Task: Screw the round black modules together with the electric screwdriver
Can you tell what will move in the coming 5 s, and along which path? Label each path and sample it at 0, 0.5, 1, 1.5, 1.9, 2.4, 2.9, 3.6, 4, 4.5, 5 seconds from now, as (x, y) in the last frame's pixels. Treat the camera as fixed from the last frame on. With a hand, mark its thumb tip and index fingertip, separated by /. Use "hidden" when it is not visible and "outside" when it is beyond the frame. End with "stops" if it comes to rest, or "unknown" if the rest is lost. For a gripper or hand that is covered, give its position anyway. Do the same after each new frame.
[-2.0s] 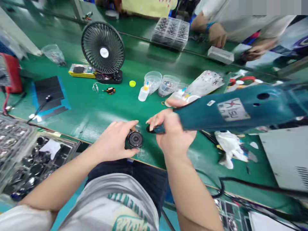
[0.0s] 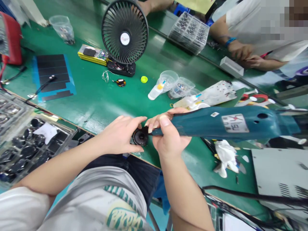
teal electric screwdriver: (221, 123) (222, 125) (202, 102) (218, 113) (240, 127) (224, 120) (209, 115) (218, 119) (222, 123) (218, 120) (217, 118)
round black module: (141, 137) (141, 137) (140, 137) (140, 137) (137, 134) (137, 134) (138, 134) (136, 135) stops
left hand: (141, 150)/(146, 121) (141, 149)/(146, 121) (142, 148)/(147, 122) (144, 152)/(144, 124) (139, 142)/(139, 128) (139, 142)/(138, 128) (140, 142)/(138, 128) (138, 140)/(137, 129) (142, 141)/(135, 127) stops
right hand: (157, 114)/(171, 112) (156, 114)/(171, 111) (138, 111)/(151, 108) (148, 113)/(164, 108) (170, 114)/(186, 113) (161, 115)/(176, 113) (151, 116)/(159, 121) (158, 115)/(173, 114) (160, 116)/(174, 114) (156, 114)/(169, 114) (156, 114)/(166, 119)

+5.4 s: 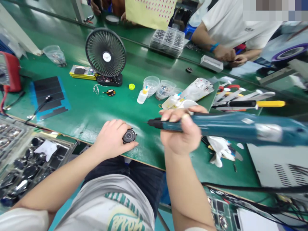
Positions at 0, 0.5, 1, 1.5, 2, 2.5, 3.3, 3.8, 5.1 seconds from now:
teal electric screwdriver: (231, 127) (275, 192) (257, 175) stops
round black module: (129, 136) (130, 137) (129, 136) (139, 104) (132, 106) (133, 109) (138, 110) (138, 110) (141, 108)
left hand: (136, 141)/(129, 130) (136, 142)/(132, 130) (132, 140)/(132, 126) (141, 107)/(142, 100) (133, 105)/(134, 106) (132, 109)/(131, 109) (136, 108)/(134, 108) (136, 108)/(131, 110) (134, 108)/(134, 108)
right hand: (188, 112)/(192, 108) (303, 172)/(296, 178) (232, 152)/(225, 146) (144, 104)/(135, 95) (135, 103)/(130, 99) (130, 109)/(129, 106) (132, 111)/(132, 105) (131, 112)/(131, 104) (140, 103)/(139, 100)

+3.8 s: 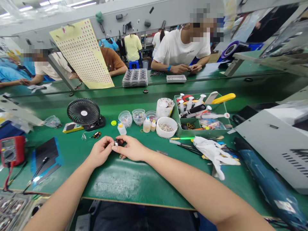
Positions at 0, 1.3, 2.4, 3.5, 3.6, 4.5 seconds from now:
left hand: (115, 142)/(113, 145) (115, 142)/(116, 142) (116, 143)/(115, 146) (118, 147)/(117, 151) (118, 147)/(118, 151) (116, 143)/(115, 141)
right hand: (110, 148)/(113, 139) (117, 136)/(117, 133) (114, 143)/(116, 133) (115, 144)/(117, 133) (114, 144)/(115, 134) (117, 143)/(118, 132)

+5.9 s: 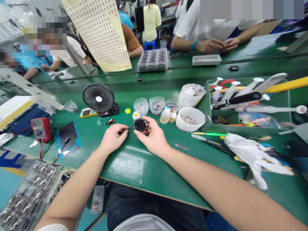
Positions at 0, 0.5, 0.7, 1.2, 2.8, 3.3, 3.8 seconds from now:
round black module: (141, 125) (133, 133) (130, 131) (130, 136) (62, 112) (9, 108) (1, 110)
left hand: (128, 132)/(128, 129) (131, 130)/(131, 131) (129, 128)/(128, 131) (129, 129)/(129, 130) (64, 115)/(66, 109) (19, 108)/(12, 107) (0, 138)/outside
right hand: (136, 132)/(139, 118) (130, 140)/(131, 122) (131, 132)/(130, 124) (131, 136)/(129, 128) (129, 133)/(134, 128) unknown

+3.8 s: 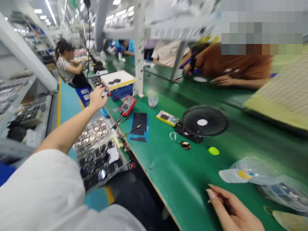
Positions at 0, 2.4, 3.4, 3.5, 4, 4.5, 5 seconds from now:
round black module: hidden outside (248, 227) (248, 227) (248, 230) outside (243, 229)
right hand: (208, 195)/(207, 188) outside/(223, 205) outside/(236, 213) outside/(237, 214) outside/(248, 222) outside/(241, 216) (248, 229)/(235, 212)

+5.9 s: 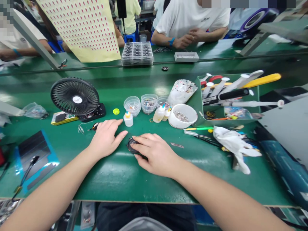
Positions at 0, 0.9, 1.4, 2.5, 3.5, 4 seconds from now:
teal electric screwdriver: (284, 164) (284, 164) (284, 164) (293, 167) outside (207, 106)
round black module: (134, 146) (135, 146) (135, 146) (142, 149) (141, 148) (143, 151)
left hand: (125, 131)/(123, 122) (127, 134)/(126, 133) (127, 136)/(128, 134) (142, 156)/(143, 140) (168, 183)/(164, 168) (146, 157)/(140, 144)
right hand: (137, 154)/(130, 146) (140, 143)/(144, 137) (161, 129)/(160, 127) (283, 166)/(305, 165) (203, 226)/(198, 179) (229, 101)/(176, 90)

